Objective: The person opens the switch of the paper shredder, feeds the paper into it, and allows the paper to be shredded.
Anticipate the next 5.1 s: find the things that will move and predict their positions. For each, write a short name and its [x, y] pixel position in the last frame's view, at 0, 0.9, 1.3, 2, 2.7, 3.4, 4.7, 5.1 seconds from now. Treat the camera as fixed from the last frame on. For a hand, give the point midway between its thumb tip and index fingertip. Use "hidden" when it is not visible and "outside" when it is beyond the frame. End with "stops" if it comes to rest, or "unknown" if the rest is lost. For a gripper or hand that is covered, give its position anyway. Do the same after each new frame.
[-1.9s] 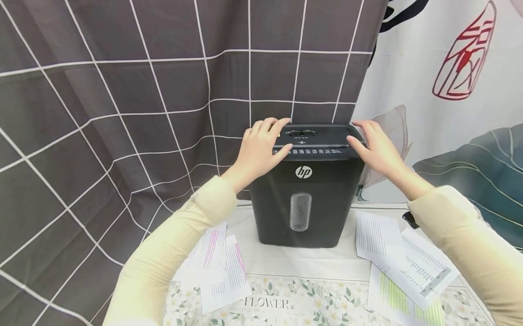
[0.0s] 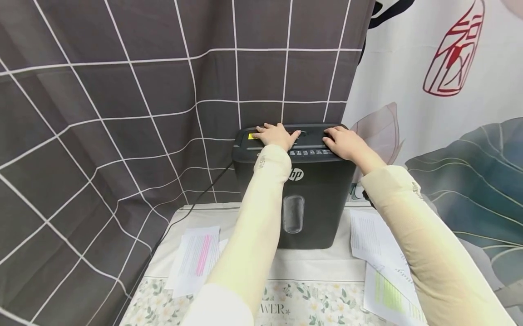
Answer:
left hand: [291, 125] [290, 126] [290, 126] [290, 126] [290, 126] [290, 126] [278, 125] [275, 126]

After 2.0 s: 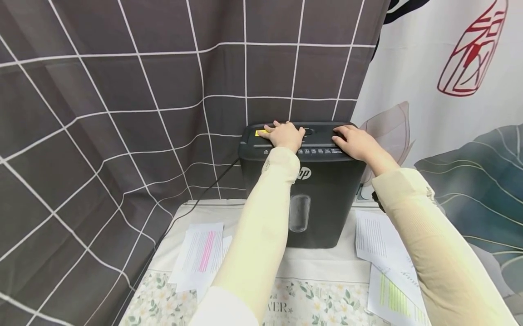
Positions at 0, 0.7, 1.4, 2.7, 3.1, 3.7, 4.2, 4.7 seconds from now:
left hand: [298, 124] [298, 123] [298, 124] [287, 123] [284, 123] [287, 134] [284, 139] [278, 150]

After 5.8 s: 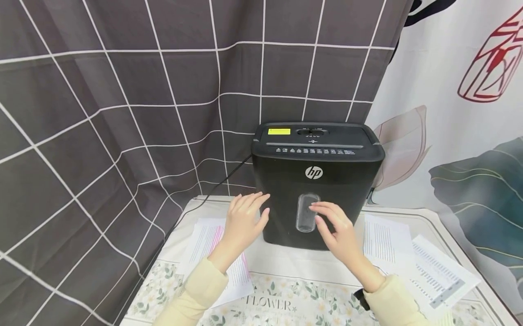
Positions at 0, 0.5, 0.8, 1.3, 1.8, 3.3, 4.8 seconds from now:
pink-highlighted paper sheet: [204, 244] [204, 244] [204, 244] [204, 244] [208, 249] [204, 255] [254, 265]
left hand: [270, 203] [240, 224] [222, 230] [195, 240] [186, 248] [187, 261] [256, 283]
right hand: [317, 213] [309, 236] [303, 244] [297, 256] [299, 265] [274, 267] [279, 267]

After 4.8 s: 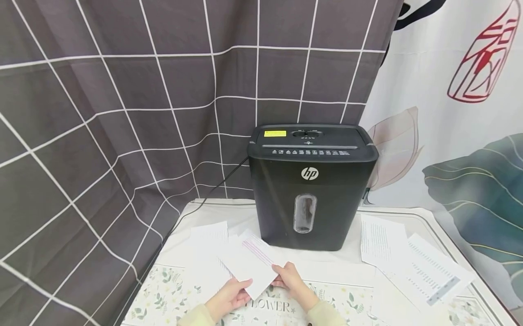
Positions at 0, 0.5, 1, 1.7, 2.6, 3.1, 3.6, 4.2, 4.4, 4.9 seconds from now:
pink-highlighted paper sheet: [252, 264] [260, 268] [266, 271] [275, 270] [284, 259] [290, 253] [291, 241] [293, 218] [296, 202] [302, 168]
left hand: [255, 285] [241, 284] [230, 264] [243, 259] [261, 260] [265, 258] [263, 246] [260, 220] [260, 205] [263, 174]
right hand: [277, 268] [285, 268] [295, 266] [306, 265] [319, 260] [325, 256] [330, 245] [337, 223] [342, 210] [352, 173]

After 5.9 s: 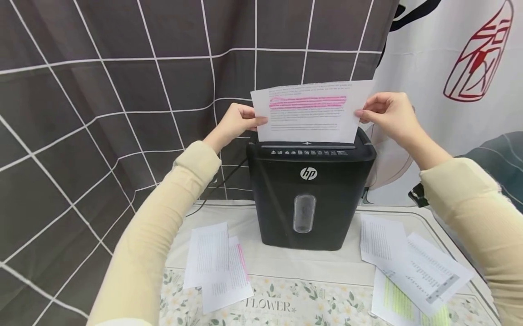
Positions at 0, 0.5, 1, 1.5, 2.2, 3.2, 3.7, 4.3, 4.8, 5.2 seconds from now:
pink-highlighted paper sheet: [310, 113] [309, 120] [309, 129] [308, 134] [308, 140] hidden hidden hidden hidden hidden
left hand: [270, 119] [273, 126] [273, 134] [272, 140] [274, 141] [276, 140] [275, 133] [267, 132] [260, 155] [248, 173]
right hand: [363, 114] [359, 121] [357, 131] [355, 137] [354, 141] [350, 139] [349, 136] [351, 133] [348, 140] [342, 152]

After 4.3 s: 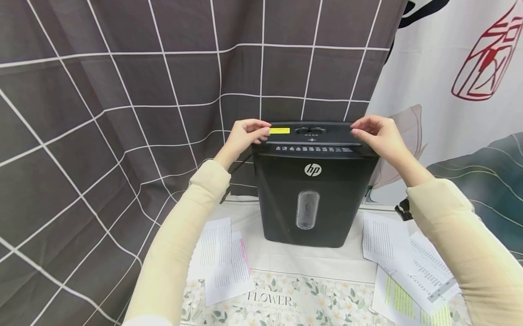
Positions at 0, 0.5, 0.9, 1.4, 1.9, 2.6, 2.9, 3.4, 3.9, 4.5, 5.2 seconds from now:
plain printed text sheet: [212, 247] [212, 247] [212, 247] [212, 247] [212, 247] [212, 247] [212, 247] [212, 247] [212, 247] [222, 242] [222, 241]
left hand: [272, 128] [265, 151] [253, 169] [232, 194] [226, 212] [216, 232] [213, 237] [204, 240] [199, 245] [199, 251] [198, 251]
right hand: [357, 130] [354, 137] [347, 149] [338, 175] [323, 203] [303, 230] [296, 240] [289, 250] [280, 260] [281, 262] [279, 265]

